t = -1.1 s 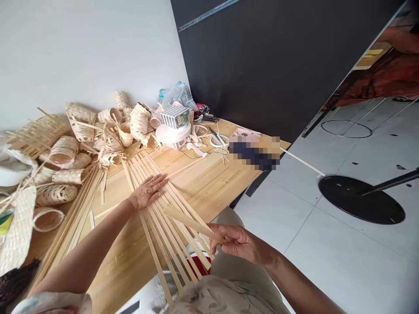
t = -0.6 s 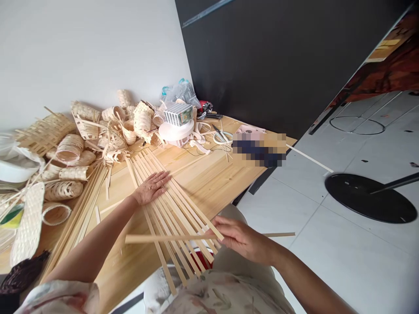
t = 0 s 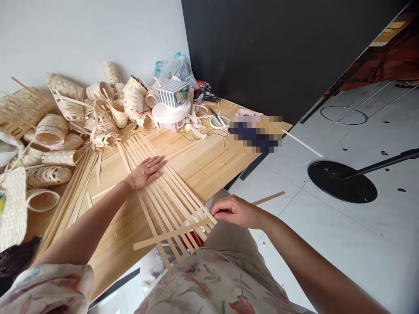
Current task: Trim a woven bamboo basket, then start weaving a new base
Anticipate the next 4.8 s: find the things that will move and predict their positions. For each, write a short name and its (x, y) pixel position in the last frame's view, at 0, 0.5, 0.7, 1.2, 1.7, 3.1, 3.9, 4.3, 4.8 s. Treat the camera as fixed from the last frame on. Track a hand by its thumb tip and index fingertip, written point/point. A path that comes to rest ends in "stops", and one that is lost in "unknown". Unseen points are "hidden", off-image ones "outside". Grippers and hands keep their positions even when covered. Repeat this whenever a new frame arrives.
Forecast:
long flat bamboo strip: (212, 219) (223, 215) (221, 215) (219, 204) (219, 200) (229, 209) (248, 216) (249, 225) (241, 227)
right hand: (214, 215)/(215, 222) (226, 211)/(229, 217) (224, 207)/(227, 213) (221, 198)/(226, 200) (221, 191)/(227, 194) (223, 219)/(216, 219) (238, 217)/(241, 223) (240, 224)/(242, 230) (231, 225)/(233, 232)

